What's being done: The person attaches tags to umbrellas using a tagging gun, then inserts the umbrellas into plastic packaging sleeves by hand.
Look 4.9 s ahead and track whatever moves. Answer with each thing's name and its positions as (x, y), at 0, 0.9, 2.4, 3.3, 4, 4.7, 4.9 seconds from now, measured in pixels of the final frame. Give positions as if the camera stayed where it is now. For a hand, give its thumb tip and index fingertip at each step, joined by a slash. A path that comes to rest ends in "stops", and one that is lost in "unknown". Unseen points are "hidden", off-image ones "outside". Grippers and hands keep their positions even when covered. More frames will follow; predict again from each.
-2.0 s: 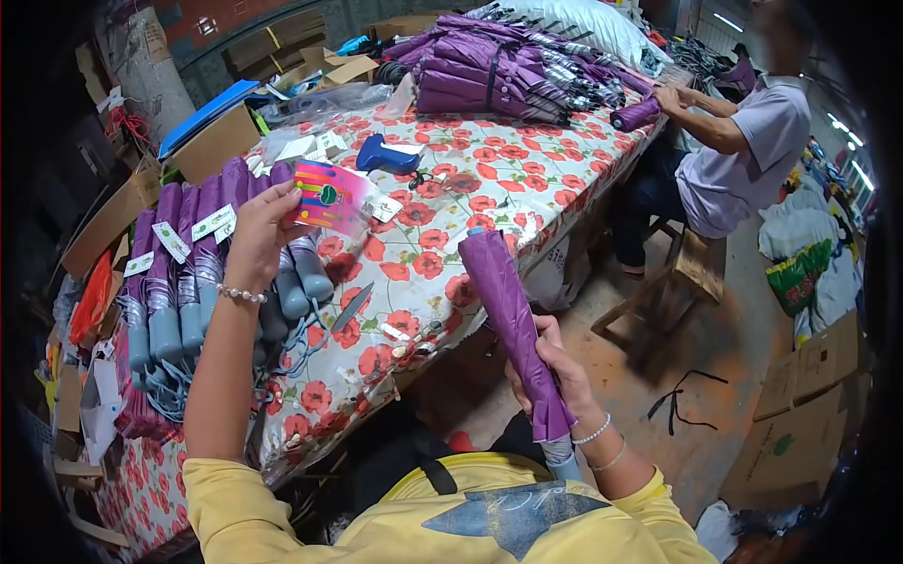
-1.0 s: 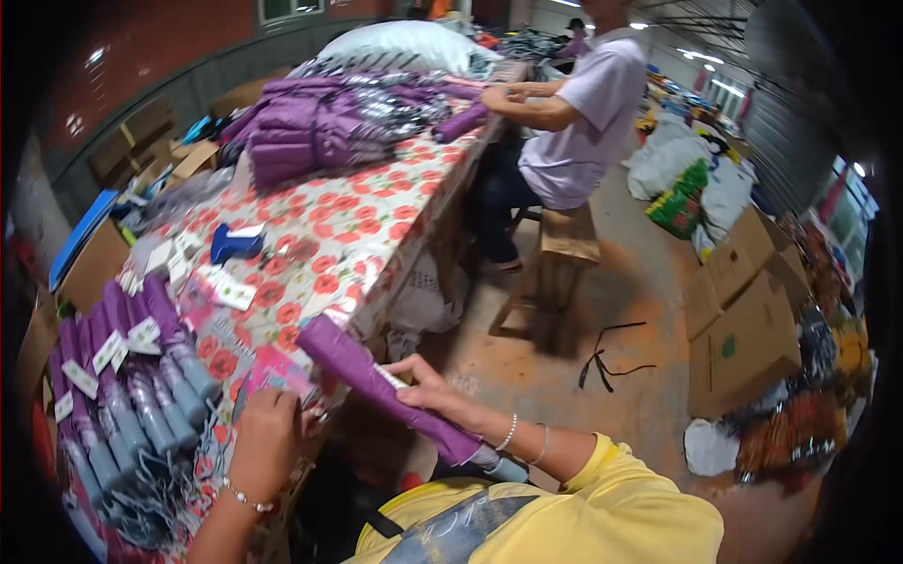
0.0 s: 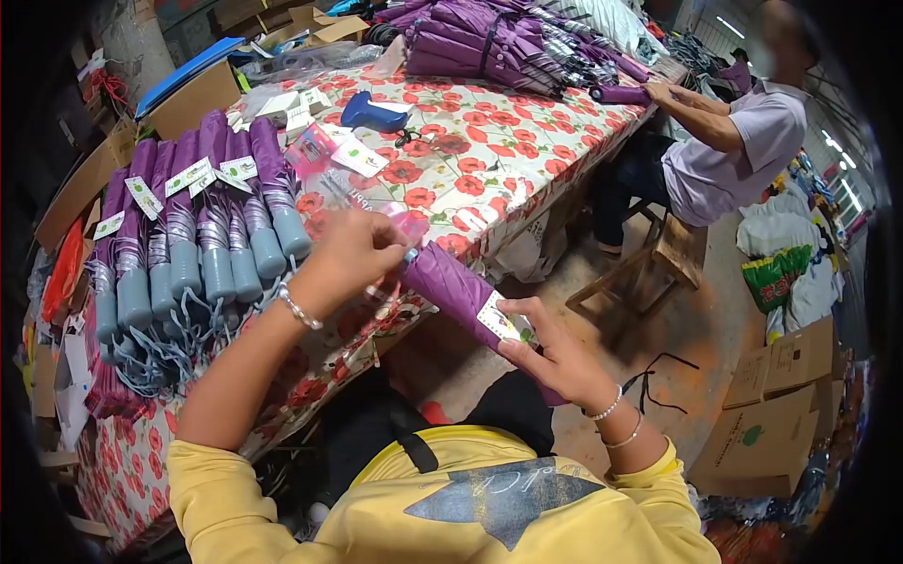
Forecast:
folded purple umbrella with gray handle: (491, 319) (489, 317) (488, 312) (480, 319) (474, 329) (461, 325) (462, 327)
clear plastic sleeve with pink print: (356, 195) (378, 182) (392, 188) (400, 193) (405, 198) (392, 198) (393, 199)
left hand: (397, 249)/(400, 244) (411, 239)/(413, 230) (393, 218)/(410, 219) (396, 210)/(416, 204) (391, 231)/(454, 205) (349, 233)/(438, 214) (364, 221)/(442, 216)
right hand: (506, 348)/(507, 307) (500, 347)/(503, 308) (496, 341)/(505, 292) (493, 354)/(503, 306) (490, 363)/(499, 313) (482, 360)/(490, 308) (483, 366)/(491, 315)

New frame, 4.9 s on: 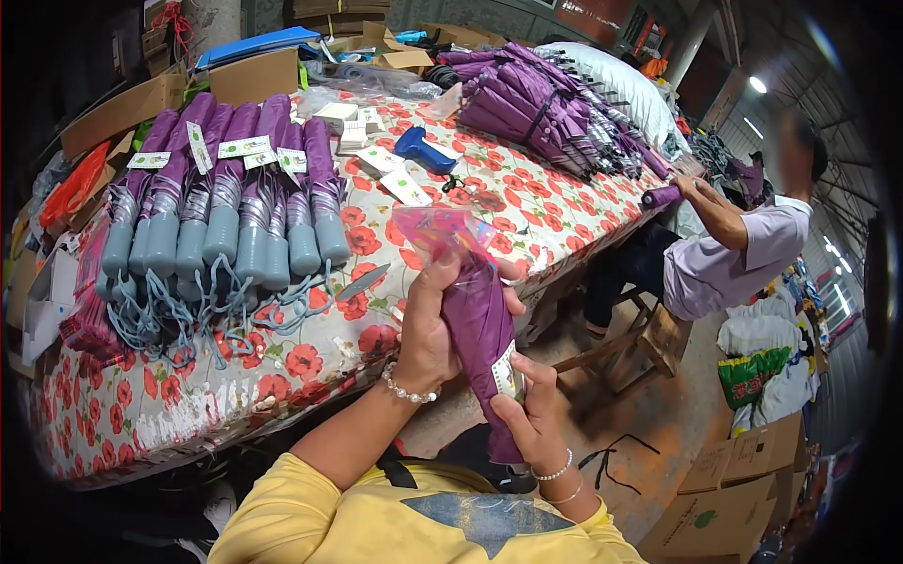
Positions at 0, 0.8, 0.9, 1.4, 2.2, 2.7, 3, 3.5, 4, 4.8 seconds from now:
folded purple umbrella with gray handle: (491, 362) (499, 373) (497, 373) (548, 349) (485, 258) (426, 243) (419, 241) (417, 242) (418, 238) (488, 348)
clear plastic sleeve with pink print: (446, 237) (442, 234) (438, 233) (418, 231) (390, 229) (383, 261) (388, 266) (387, 268) (388, 265) (389, 232)
left hand: (442, 250)/(502, 264) (427, 231)/(442, 223) (425, 227)/(442, 221) outside (398, 316)/(404, 280) (373, 350)/(403, 330) (395, 345)/(393, 322) (373, 360)/(397, 334) (382, 335)/(372, 330) (423, 316)/(419, 314)
right hand: (492, 403)/(510, 359) (504, 404)/(514, 362) (505, 405)/(516, 363) (555, 378)/(572, 336) (470, 251)/(473, 218) (405, 251)/(404, 227) (402, 253)/(402, 229) (405, 250)/(402, 225) (404, 252)/(403, 227) (508, 392)/(512, 335)

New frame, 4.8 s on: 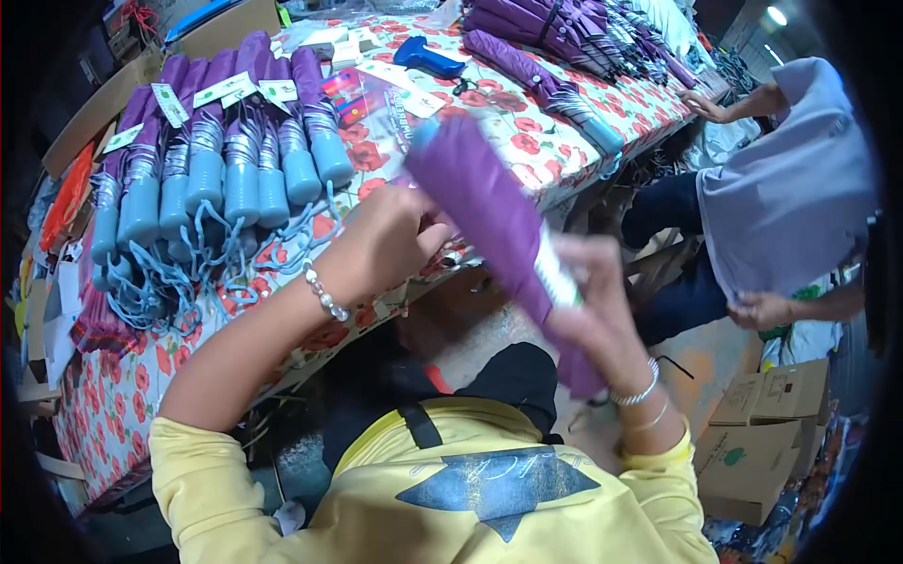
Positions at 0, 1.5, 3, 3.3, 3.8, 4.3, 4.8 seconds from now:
folded purple umbrella with gray handle: (525, 261) (517, 301) (518, 286) (527, 300) (495, 301) (471, 298) (466, 316)
clear plastic sleeve with pink print: (395, 141) (426, 133) (416, 140) (418, 150) (422, 138) (404, 127) (386, 157)
left hand: (442, 229)/(439, 228) (437, 196)/(433, 196) (412, 173)/(434, 167) (462, 190)/(457, 191) (403, 182)/(471, 168) (371, 171)/(425, 142) (385, 188)/(447, 167)
right hand: (553, 315)/(553, 243) (519, 334)/(529, 288) (529, 336)/(547, 280) (530, 337)/(552, 282) (530, 336)/(545, 270) (507, 333)/(519, 272) (482, 355)/(499, 294)

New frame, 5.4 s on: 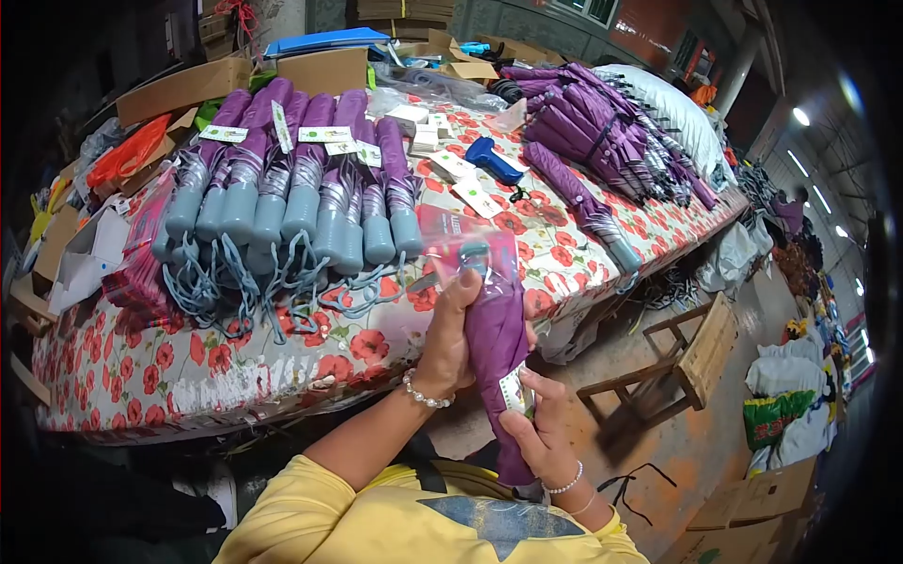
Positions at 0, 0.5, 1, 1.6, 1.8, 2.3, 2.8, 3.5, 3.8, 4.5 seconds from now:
folded purple umbrella with gray handle: (505, 381) (507, 377) (494, 380) (503, 378) (507, 376) (513, 373) (515, 377) (506, 348) (503, 351) (497, 351)
clear plastic sleeve with pink print: (473, 258) (449, 230) (444, 227) (487, 241) (492, 227) (464, 226) (480, 249) (461, 251) (447, 241) (446, 252)
left hand: (467, 274)/(523, 293) (477, 258)/(517, 251) (477, 264)/(502, 241) (502, 302)/(524, 278) (505, 289)/(521, 265) (488, 274)/(496, 265) (442, 269)/(514, 280) (506, 302)/(518, 294) (459, 281)/(502, 289) (503, 328)/(494, 295)
right hand: (503, 419)/(521, 375) (536, 395)/(553, 347) (522, 388)/(528, 341) (499, 403)/(520, 357) (496, 404)/(515, 357) (496, 407)/(520, 336) (495, 409)/(508, 335) (496, 377)/(523, 310) (507, 381)/(518, 312) (505, 385)/(518, 343)

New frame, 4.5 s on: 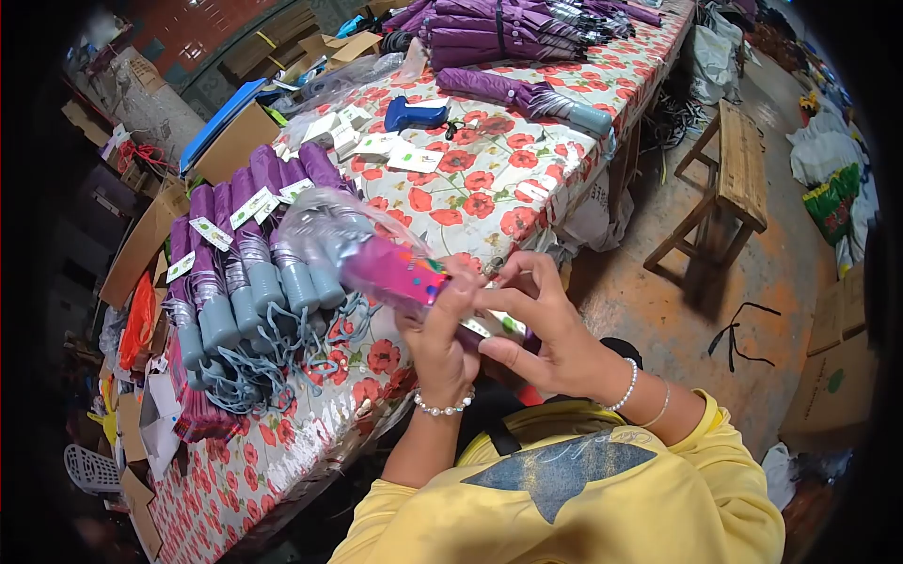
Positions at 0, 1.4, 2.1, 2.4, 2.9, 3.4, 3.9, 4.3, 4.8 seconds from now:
folded purple umbrella with gray handle: (468, 313) (403, 285) (383, 303) (367, 278) (369, 300) (389, 270) (372, 292) (370, 289) (375, 275)
clear plastic sleeve with pink print: (364, 254) (276, 231) (282, 283) (285, 259) (294, 276) (343, 239) (360, 285) (356, 277) (354, 269)
left hand: (463, 286)/(438, 260) (325, 249)/(342, 216) (256, 269)/(270, 248) (379, 266)/(376, 245) (320, 270)/(333, 247) (438, 297)/(445, 266) (333, 252)/(344, 253) (304, 253)/(319, 230) (285, 250)/(296, 232)
right hand: (496, 342)/(481, 295) (542, 380)/(530, 319) (556, 355)/(542, 309) (520, 360)/(510, 304) (515, 378)/(468, 318) (493, 360)/(492, 288) (496, 352)/(492, 288) (504, 358)/(493, 288) (517, 370)/(497, 314)

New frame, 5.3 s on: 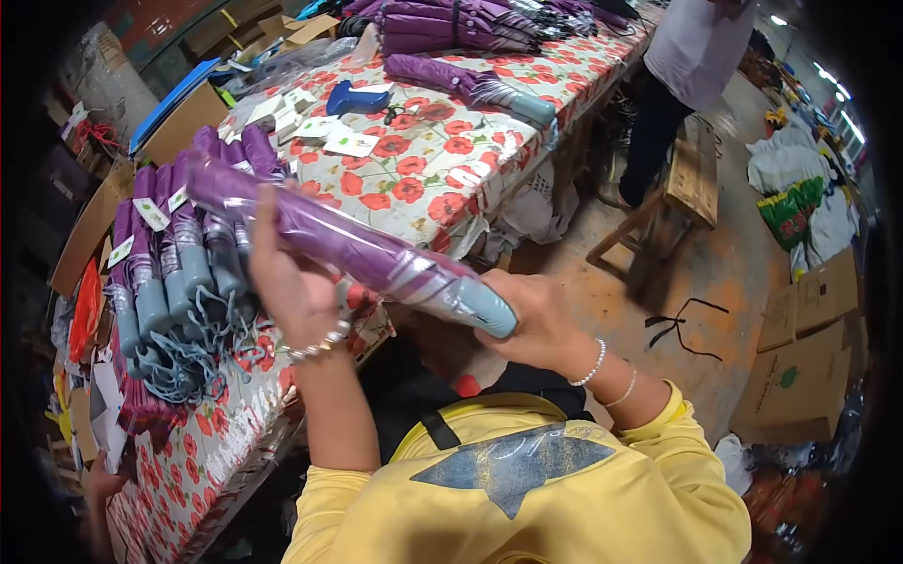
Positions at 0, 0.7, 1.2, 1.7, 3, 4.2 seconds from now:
folded purple umbrella with gray handle: (353, 247) (366, 238) (375, 231) hidden (684, 246) (671, 251)
clear plastic sleeve with pink print: (336, 240) (340, 225) (332, 205) hidden hidden (652, 268)
left hand: (260, 192)/(282, 190) (309, 200)/(327, 168) (351, 223)/(374, 198) unknown
right hand: (478, 322)/(477, 298) (468, 347)/(455, 304) (472, 341)/(461, 297) unknown

